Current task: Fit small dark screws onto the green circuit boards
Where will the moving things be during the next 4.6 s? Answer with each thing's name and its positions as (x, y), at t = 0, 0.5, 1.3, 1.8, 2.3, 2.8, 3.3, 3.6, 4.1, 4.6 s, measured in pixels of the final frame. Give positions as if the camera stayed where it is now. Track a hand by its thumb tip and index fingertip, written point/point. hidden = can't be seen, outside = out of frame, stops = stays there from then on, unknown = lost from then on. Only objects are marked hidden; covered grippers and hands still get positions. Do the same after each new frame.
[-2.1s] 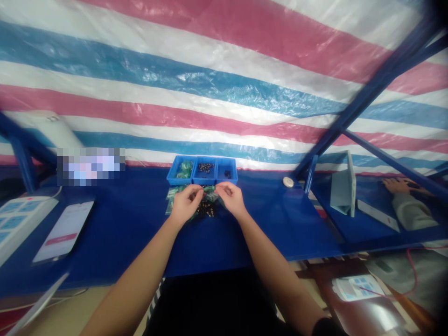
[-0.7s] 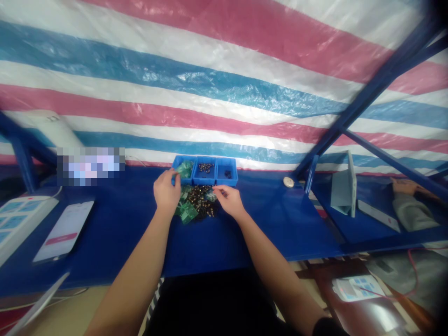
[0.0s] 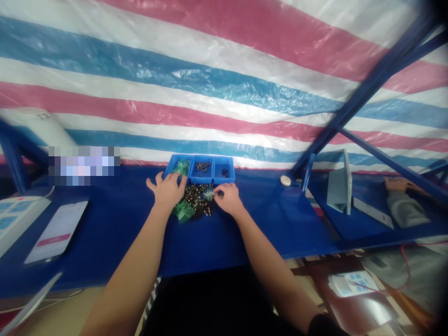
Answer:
left hand: (186, 179)/(183, 176) (185, 180)/(181, 174) (202, 195)/(206, 193) (199, 193)/(202, 189) (199, 192)/(201, 190) (202, 196)/(205, 193) stops
right hand: (218, 195)/(214, 193) (212, 201)/(212, 202) (217, 192)/(214, 192) (231, 190)/(232, 193) (228, 204)/(230, 206) (209, 197)/(208, 193) (210, 192)/(212, 190) stops

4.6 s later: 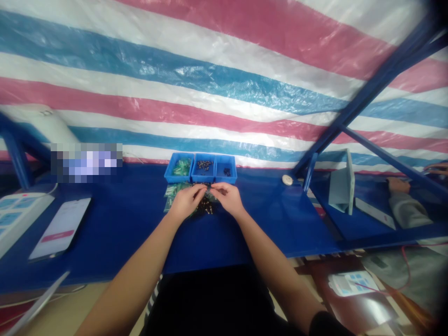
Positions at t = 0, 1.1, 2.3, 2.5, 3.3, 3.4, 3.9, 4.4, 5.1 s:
right hand: (212, 191)/(212, 186) (212, 191)/(211, 187) (211, 192)/(210, 186) (212, 191)/(211, 187) (212, 192)/(211, 188) (211, 192)/(210, 189) (222, 182)/(222, 179) (227, 177)/(225, 173) (221, 210)/(216, 209)

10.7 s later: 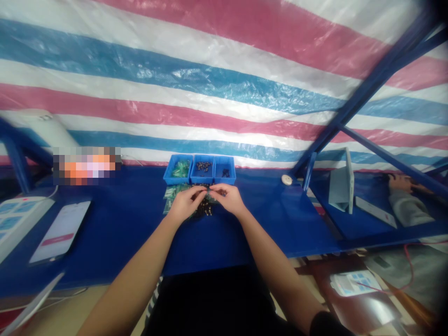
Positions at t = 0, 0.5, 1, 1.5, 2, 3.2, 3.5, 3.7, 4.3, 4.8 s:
right hand: (211, 194)/(210, 188) (212, 192)/(211, 188) (223, 181)/(222, 175) (210, 192)/(210, 186) (217, 190)/(215, 192) (218, 189)/(216, 186) (221, 186)/(219, 186) (221, 188)/(220, 186) (226, 187)/(226, 187) (227, 189)/(228, 187)

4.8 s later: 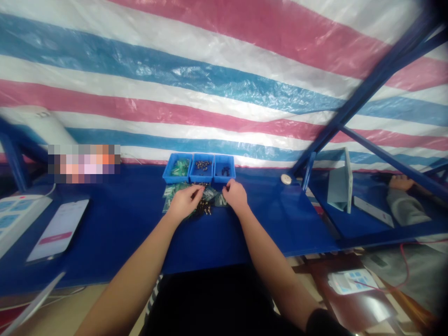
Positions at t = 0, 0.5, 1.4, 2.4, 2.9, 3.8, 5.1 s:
left hand: (202, 192)/(204, 189) (202, 192)/(204, 189) (184, 185)/(185, 176) (179, 180)/(186, 174) (205, 192)/(209, 185) (204, 190)/(206, 186) (205, 191)/(208, 190)
right hand: (227, 188)/(227, 187) (229, 188)/(227, 186) (236, 177)/(232, 174) (232, 176)/(229, 176) (214, 187)/(210, 183) (210, 190)/(208, 186) (209, 192)/(207, 186)

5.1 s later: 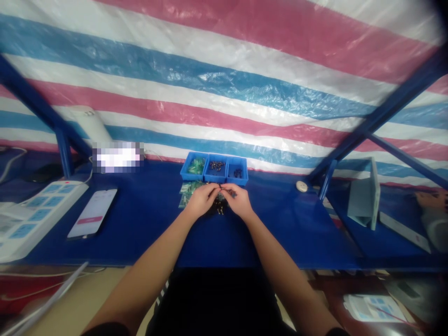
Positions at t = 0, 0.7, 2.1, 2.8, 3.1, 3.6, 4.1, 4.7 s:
left hand: (219, 191)/(222, 190) (218, 191)/(221, 191) (220, 193)/(222, 192) (218, 192)/(221, 189) (195, 176)/(193, 170) (190, 171)/(185, 168) (197, 173)/(193, 169) (196, 175)/(193, 170)
right hand: (223, 191)/(221, 186) (222, 192)/(220, 186) (224, 194)/(222, 190) (224, 192)/(223, 187) (235, 179)/(235, 175) (229, 171)/(229, 169) (232, 173)/(232, 173) (233, 171)/(233, 171)

